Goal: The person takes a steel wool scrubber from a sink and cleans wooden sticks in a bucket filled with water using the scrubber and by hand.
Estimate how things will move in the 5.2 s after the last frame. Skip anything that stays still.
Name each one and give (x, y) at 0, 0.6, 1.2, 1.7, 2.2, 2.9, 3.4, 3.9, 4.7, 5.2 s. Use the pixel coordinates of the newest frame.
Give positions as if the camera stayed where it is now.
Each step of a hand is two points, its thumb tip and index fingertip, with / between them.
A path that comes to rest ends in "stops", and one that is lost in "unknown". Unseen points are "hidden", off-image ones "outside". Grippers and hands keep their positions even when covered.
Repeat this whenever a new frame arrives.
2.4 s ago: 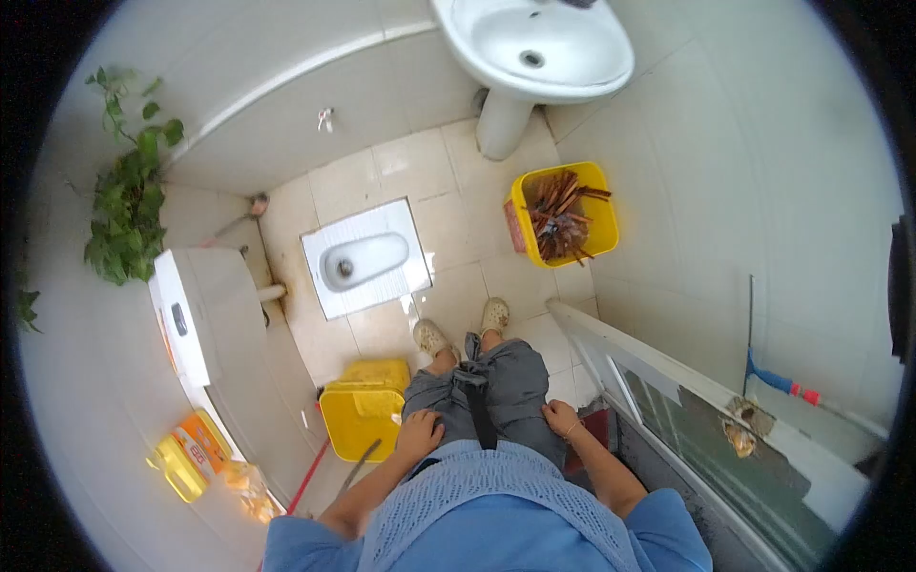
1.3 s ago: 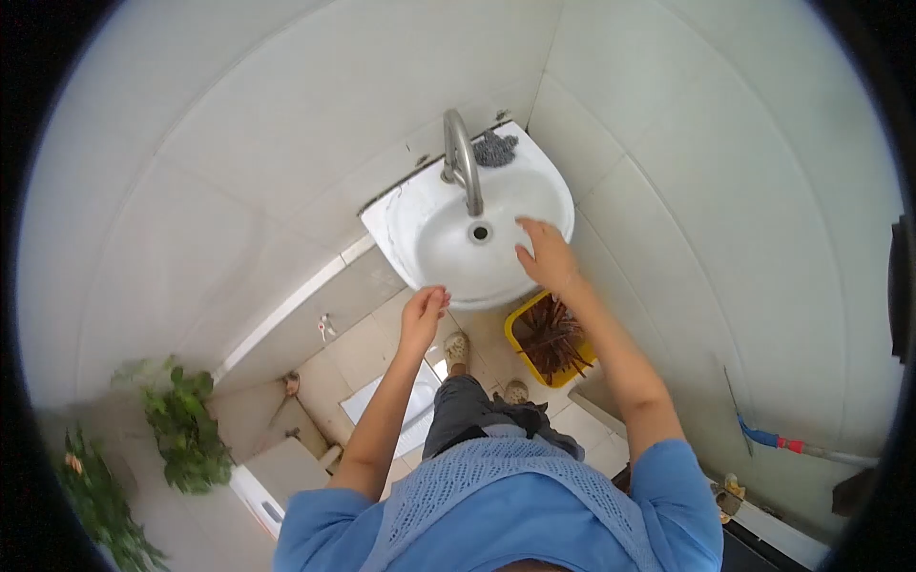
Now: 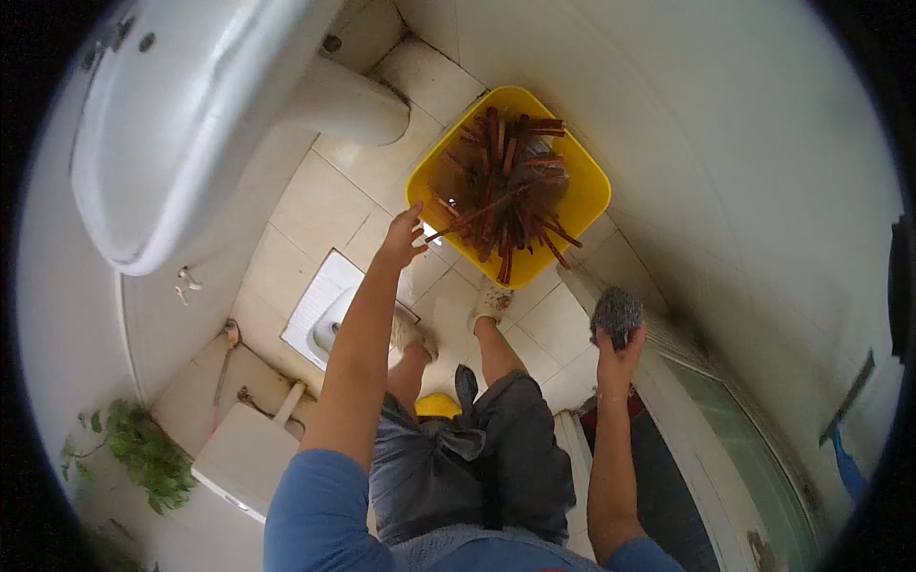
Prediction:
steel wool scrubber: (617, 315) (548, 348) (417, 361) (416, 392) (436, 435) (419, 263) (383, 265) (290, 270) (387, 245) (391, 230)
yellow bucket of sticks: (508, 189) (462, 213) (333, 277) stops
long wooden stick: (479, 212) (479, 212) (479, 212) (479, 212) (479, 212) (479, 212) (479, 212) (479, 212) (479, 212) (362, 218)
left hand: (420, 203)/(417, 211) (392, 247)/(396, 246) (269, 305)/(285, 297) (368, 469)/(371, 458) (371, 520)/(372, 510) (420, 393)/(413, 369) (405, 394)/(400, 368) (291, 338)/(296, 327) (300, 333)/(287, 326) (296, 311)/(292, 306)
right hand: (603, 328)/(627, 310) (527, 365)/(545, 351) (391, 384)/(398, 366) (410, 409)/(408, 387) (426, 453)/(429, 425) (392, 307)/(389, 301) (355, 319)/(349, 303) (291, 299)/(276, 284) (380, 266)/(366, 255) (401, 249)/(381, 236)

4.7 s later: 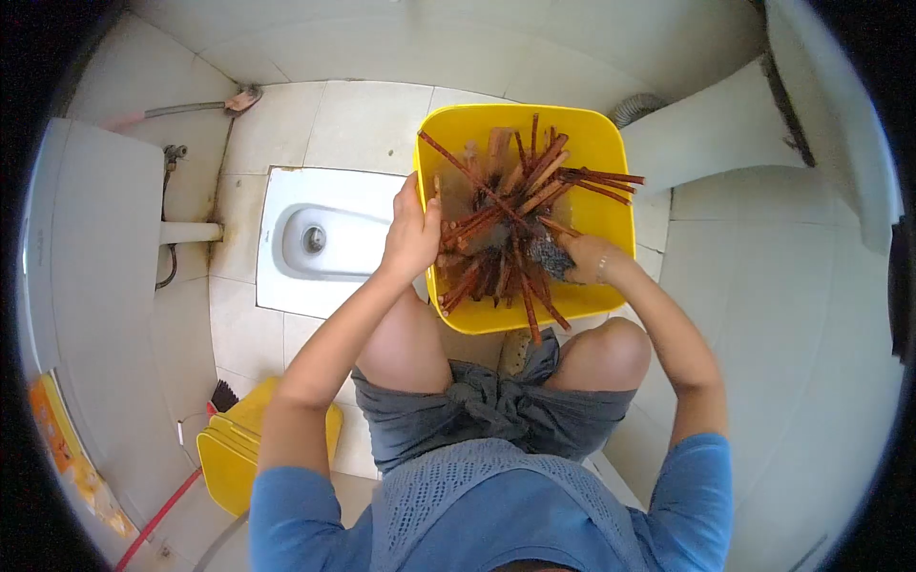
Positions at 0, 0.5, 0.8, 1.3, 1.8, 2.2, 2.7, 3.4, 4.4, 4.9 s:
steel wool scrubber: (550, 256) (532, 243) (524, 244) (539, 234) (562, 215) (553, 197) (542, 231) (562, 248) (575, 201) (596, 190)
long wooden stick: (474, 180) (488, 194) (498, 191) (527, 162) (567, 210) (527, 234) (496, 226) (563, 210) (510, 237) (543, 78)
left hand: (433, 203)/(417, 174) (459, 181)/(458, 171) (457, 176)/(457, 173) (448, 241)/(453, 250) (518, 294)/(508, 297) (470, 316)/(459, 316) (432, 323)/(432, 322) (513, 290)/(508, 286) (440, 355)/(439, 344) (342, 348)/(342, 309)
right hand: (574, 271)/(565, 246) (556, 274)/(545, 242) (547, 270)/(545, 242) (560, 251)/(563, 242) (562, 205)/(572, 200) (536, 189)/(538, 191) (549, 257)/(547, 227) (544, 256)/(545, 237) (576, 185)/(557, 187) (588, 183)/(582, 184)

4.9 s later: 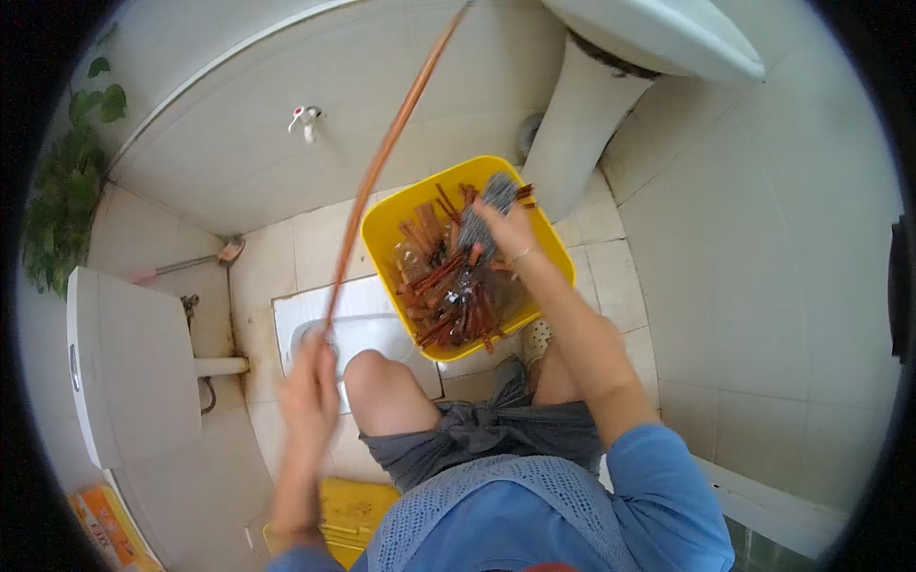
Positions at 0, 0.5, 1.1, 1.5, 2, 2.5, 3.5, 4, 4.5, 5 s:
steel wool scrubber: (488, 209) (540, 199) (525, 205) (446, 250) (491, 237) (488, 290) (506, 191) (470, 249) (492, 219) (465, 257)
pair of metal skewers with wooden handles: (428, 226) (428, 226) (413, 241) (409, 226) (432, 262) (422, 264) (445, 311) (487, 262) (476, 306) (449, 247)
left hand: (326, 354)/(320, 329) (620, 38)/(595, 20) (380, 238)/(372, 236) (396, 276)/(402, 280) (433, 309)/(435, 304) (429, 324)/(434, 316) (438, 378)/(445, 384) (462, 283)/(486, 318) (447, 339)/(470, 380) (442, 285)/(456, 309)
right hand: (477, 206)/(479, 211) (523, 207)/(534, 195) (513, 221)/(525, 204) (445, 250)/(438, 249) (485, 240)/(486, 228) (509, 296)/(507, 285) (496, 183)/(501, 185) (471, 240)/(465, 245) (480, 214)/(479, 217) (459, 253)/(446, 257)

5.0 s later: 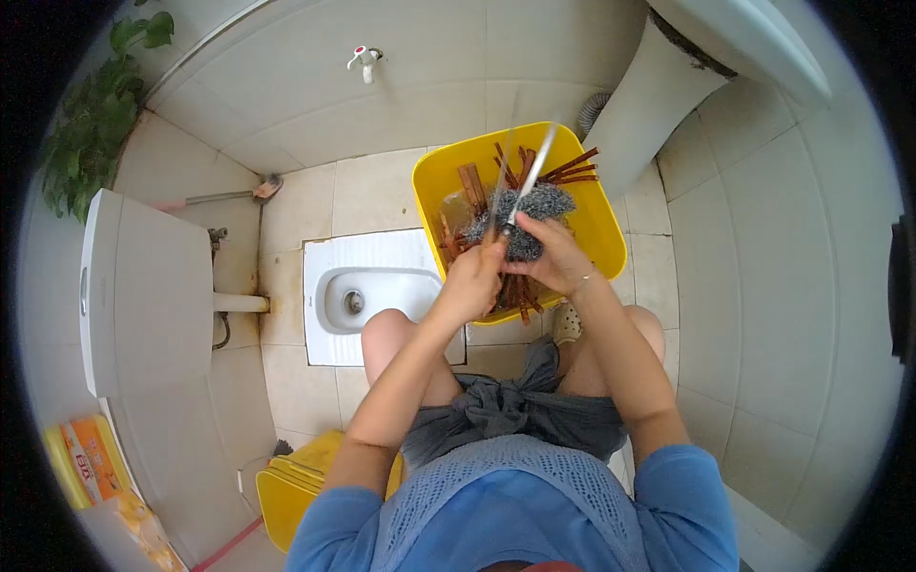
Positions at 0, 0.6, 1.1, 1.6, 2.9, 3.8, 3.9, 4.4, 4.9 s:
steel wool scrubber: (524, 217) (603, 170) (594, 160) (555, 204) (619, 176) (513, 224) (503, 226) (521, 188) (543, 213)
pair of metal skewers with wooden handles: (508, 204) (492, 249) (515, 233) (550, 185) hidden hidden hidden hidden hidden
long wooden stick: hidden hidden hidden hidden hidden (472, 173) (513, 156) (530, 161) (466, 196)
left hand: (495, 243)/(505, 272) (473, 307)/(466, 315) (478, 296)/(459, 268) (506, 247)/(501, 230) (711, 25)/(691, 15) (437, 290)/(445, 306) (484, 260)/(487, 275) (492, 261)/(491, 295) (439, 305)/(446, 330)
right hand: (519, 212)/(503, 215) (579, 161)/(579, 166) (581, 143)/(580, 149) (542, 185)/(532, 200) (627, 163)/(609, 168) (522, 212)/(509, 216) (497, 232)/(489, 231) (507, 179)/(509, 184) (541, 232)/(554, 217)

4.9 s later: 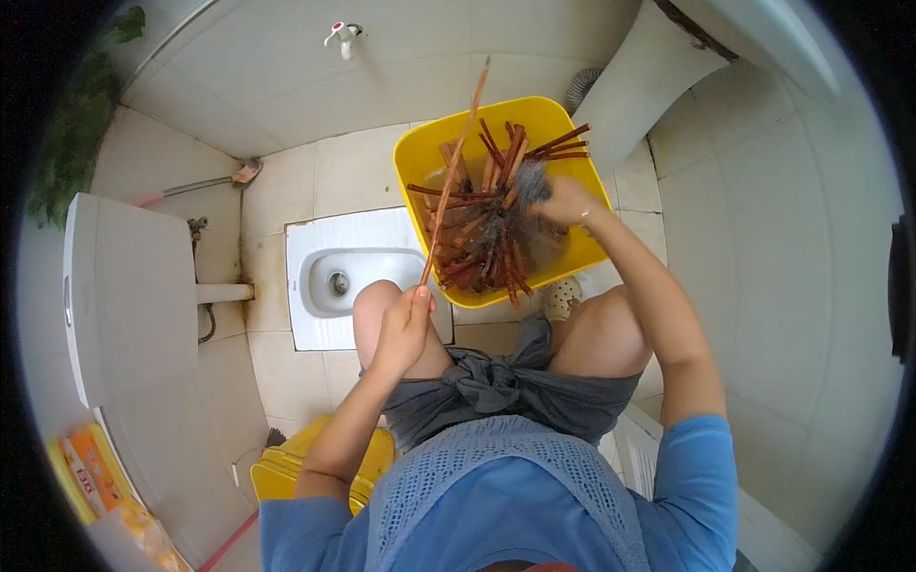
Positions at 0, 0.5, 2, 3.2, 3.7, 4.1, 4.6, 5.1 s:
steel wool scrubber: (531, 190) (514, 232) (508, 230) hidden (561, 166) (512, 234) (525, 211) (533, 166)
long wooden stick: (451, 174) (463, 176) (465, 209) hidden hidden hidden hidden hidden
long reddish wooden stick: (441, 193) (441, 193) (441, 193) (441, 193) (464, 194) (428, 200) (492, 166) (519, 214)
left hand: (424, 290)/(433, 315) (446, 283)/(456, 293) (420, 314)/(423, 325) unknown
right hand: (529, 211)/(543, 195) (529, 256)/(535, 241) (521, 249)/(531, 226) unknown

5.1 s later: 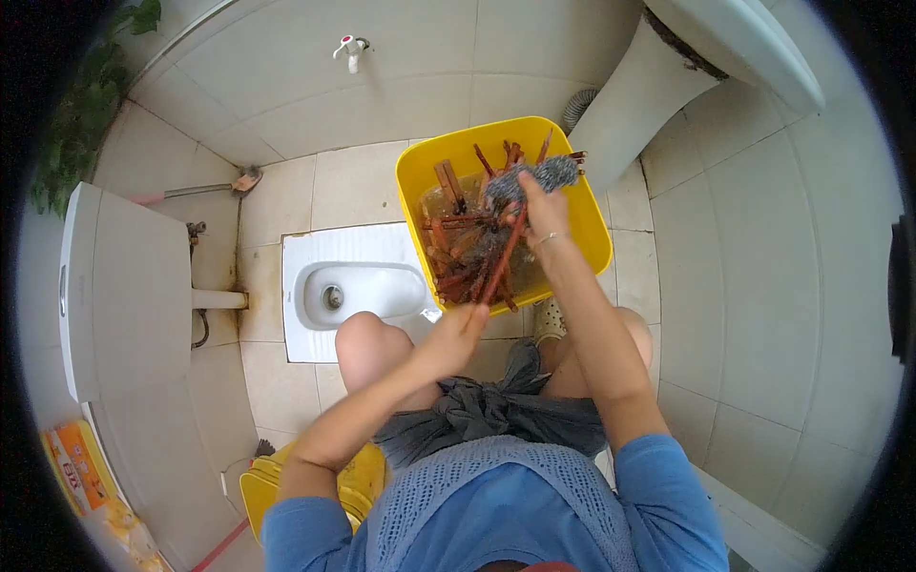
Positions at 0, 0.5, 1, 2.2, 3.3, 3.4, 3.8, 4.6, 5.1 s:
steel wool scrubber: (531, 182) (554, 143) (508, 244) (516, 164) (570, 171) (574, 172) (583, 187) (514, 107) (477, 101)
yellow bucket of sticks: (504, 217) (504, 217) (504, 217) (504, 217) (504, 217) (504, 217) (499, 212) (445, 150) (413, 139)
long reddish wooden stick: (517, 227) (462, 262) (465, 198) (503, 212) hidden hidden hidden hidden hidden
left hand: (486, 300)/(477, 326) (428, 367)/(429, 395) (431, 285)/(443, 305) (463, 291)/(453, 311) unknown
right hand: (520, 177)/(523, 183) (534, 143)/(538, 151) (516, 266)/(520, 252) (516, 155)/(517, 155) unknown

